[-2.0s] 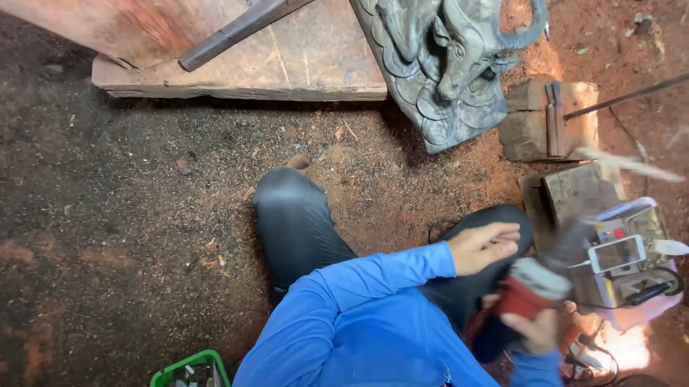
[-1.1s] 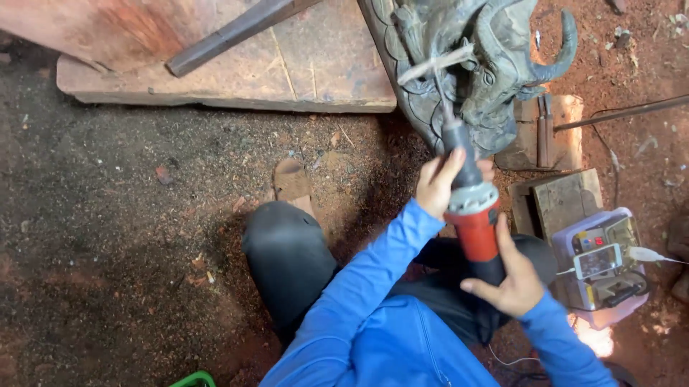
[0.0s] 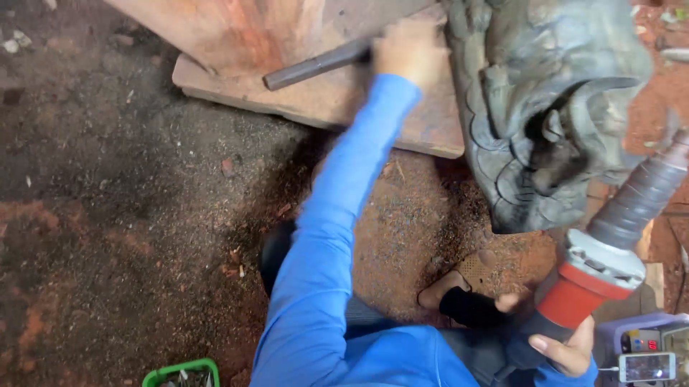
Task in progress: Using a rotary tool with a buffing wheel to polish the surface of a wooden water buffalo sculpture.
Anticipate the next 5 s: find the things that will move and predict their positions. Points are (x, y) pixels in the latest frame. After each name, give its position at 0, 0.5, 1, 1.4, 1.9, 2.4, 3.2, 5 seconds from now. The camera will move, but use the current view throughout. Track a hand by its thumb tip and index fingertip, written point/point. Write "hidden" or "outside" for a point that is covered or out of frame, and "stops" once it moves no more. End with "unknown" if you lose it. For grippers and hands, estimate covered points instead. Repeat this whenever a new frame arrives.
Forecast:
red and black rotary tool with buffing wheel: (601, 264) outside (673, 264) outside (675, 273) (546, 253) (597, 240) (629, 242)
gray-green water buffalo sculpture: (544, 75) (544, 75) (531, 79) (525, 81) (515, 85) (532, 103) stops
long dark wooden stick: (361, 51) (338, 40) (322, 46) stops
left hand: (441, 49)/(432, 22) (344, 28)/(335, 18) outside outside (441, 7)/outside (571, 212)/(553, 190) (590, 169)/(604, 180) (597, 181)/(617, 181)
right hand: (538, 347)/(534, 282) (607, 345)/(614, 291) (601, 313)/(600, 272) (610, 317)/(625, 278) (587, 321)/(605, 281) (506, 323)/(544, 279) (634, 368)/(661, 303) outside

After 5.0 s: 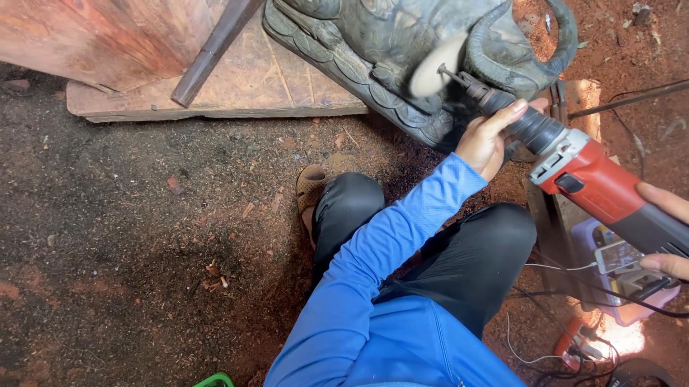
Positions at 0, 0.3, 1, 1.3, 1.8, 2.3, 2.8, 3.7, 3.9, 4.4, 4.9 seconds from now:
red and black rotary tool with buffing wheel: (561, 158) (549, 164) (526, 175) (519, 178) (508, 193) (491, 198) (485, 213) (487, 224) (484, 204) (480, 171) (490, 181)
left hand: (517, 107)/(537, 102) (506, 113)/(531, 111) (491, 128)/(515, 126) (488, 130)/(508, 127) (489, 141)/(502, 137) (476, 148)/(481, 129) (468, 166)/(481, 166) (477, 172)/(482, 157) (474, 150)/(484, 144) (473, 109)/(481, 109) (484, 119)/(481, 97)
right hand: (645, 268)/(644, 188) (630, 269)/(623, 195) (589, 274)/(588, 210) (580, 277)/(577, 213) (552, 296)/(561, 235) (529, 295)/(538, 239) (524, 311)/(532, 254) (522, 322)/(530, 268) (511, 298)/(523, 248) (506, 271)/(524, 217) (515, 285)/(535, 232)

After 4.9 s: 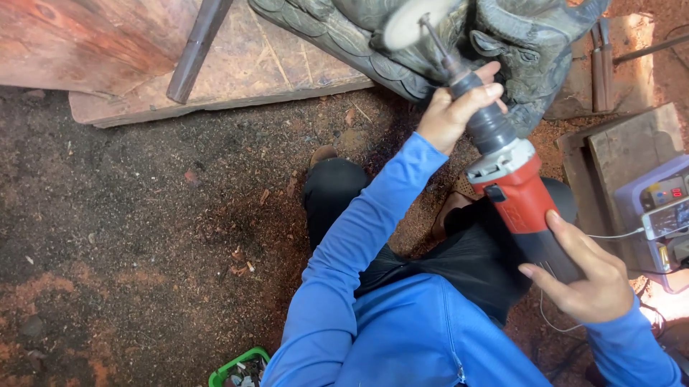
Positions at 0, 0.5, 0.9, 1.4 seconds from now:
red and black rotary tool with buffing wheel: (502, 162) (500, 168) (502, 166) (524, 151)
left hand: (493, 93)/(494, 63) (489, 102)/(493, 70) (488, 98)/(497, 71) (507, 80)/(523, 69)
right hand: (529, 274)/(552, 218) (532, 275)/(550, 218) (536, 274)/(553, 216) (567, 272)/(585, 208)

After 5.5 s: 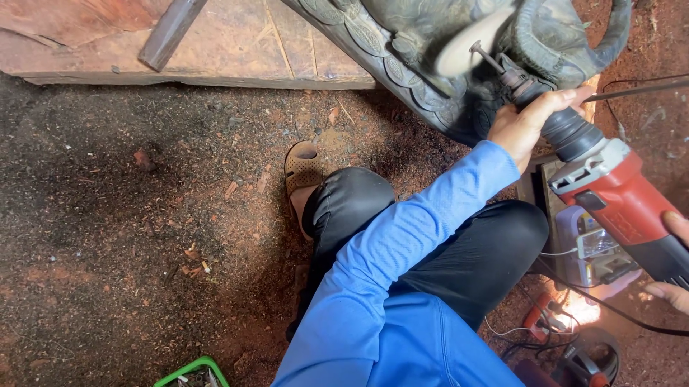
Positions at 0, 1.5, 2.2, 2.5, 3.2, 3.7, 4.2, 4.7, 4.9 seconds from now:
red and black rotary tool with buffing wheel: (591, 168) (541, 180) (545, 150) (555, 148) (524, 157) (515, 157) (529, 159) (464, 160) (504, 128)
left hand: (567, 95)/(582, 95) (528, 115)/(542, 112) (548, 69)/(553, 65) (563, 64)/(566, 73) (523, 82)/(529, 81) (516, 83)/(522, 80) (550, 81)/(545, 79) (505, 98)/(498, 82) (555, 67)/(530, 73)

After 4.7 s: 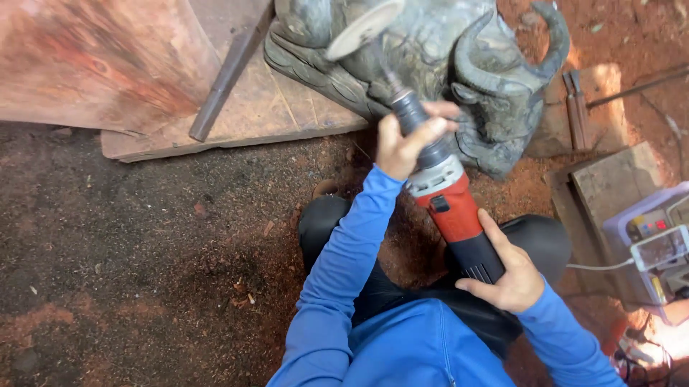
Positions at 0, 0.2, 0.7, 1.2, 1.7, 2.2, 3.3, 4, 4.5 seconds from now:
red and black rotary tool with buffing wheel: (435, 177) (464, 144) (475, 146) (465, 151) (460, 166) (465, 167) (450, 181) (423, 187) (435, 175)
left hand: (447, 121)/(445, 109) (486, 89)/(474, 96) (487, 94)/(478, 100) (476, 101)/(471, 107) (478, 118)/(468, 124) (468, 122)/(466, 121) (451, 139)/(447, 139) (434, 138)/(431, 141) (453, 126)/(448, 128)
right hand: (455, 289)/(481, 214) (470, 255)/(505, 184) (490, 266)/(511, 191) (473, 263)/(495, 195) (462, 267)/(485, 206) (501, 274)/(505, 206) (485, 282)/(483, 221) (445, 271)/(449, 222) (446, 264)/(458, 215)

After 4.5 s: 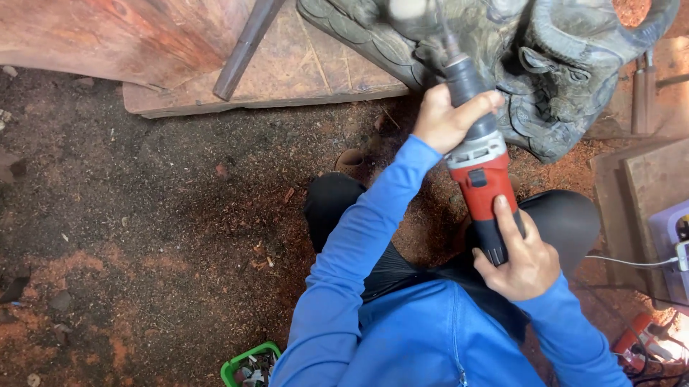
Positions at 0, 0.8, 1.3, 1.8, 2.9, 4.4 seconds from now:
red and black rotary tool with buffing wheel: (476, 152) (476, 146) (454, 122) (477, 95) (462, 103) (462, 155)
left hand: (504, 96)/(498, 99) (488, 93)/(489, 89) (475, 57)/(479, 67) (494, 36)/(491, 35) (488, 39)/(487, 53) (480, 98)/(475, 83)
right hand: (477, 248)/(498, 198) (491, 254)/(504, 194) (468, 232)/(478, 168) (481, 213)/(501, 149) (473, 215)/(483, 152) (476, 253)/(485, 196)

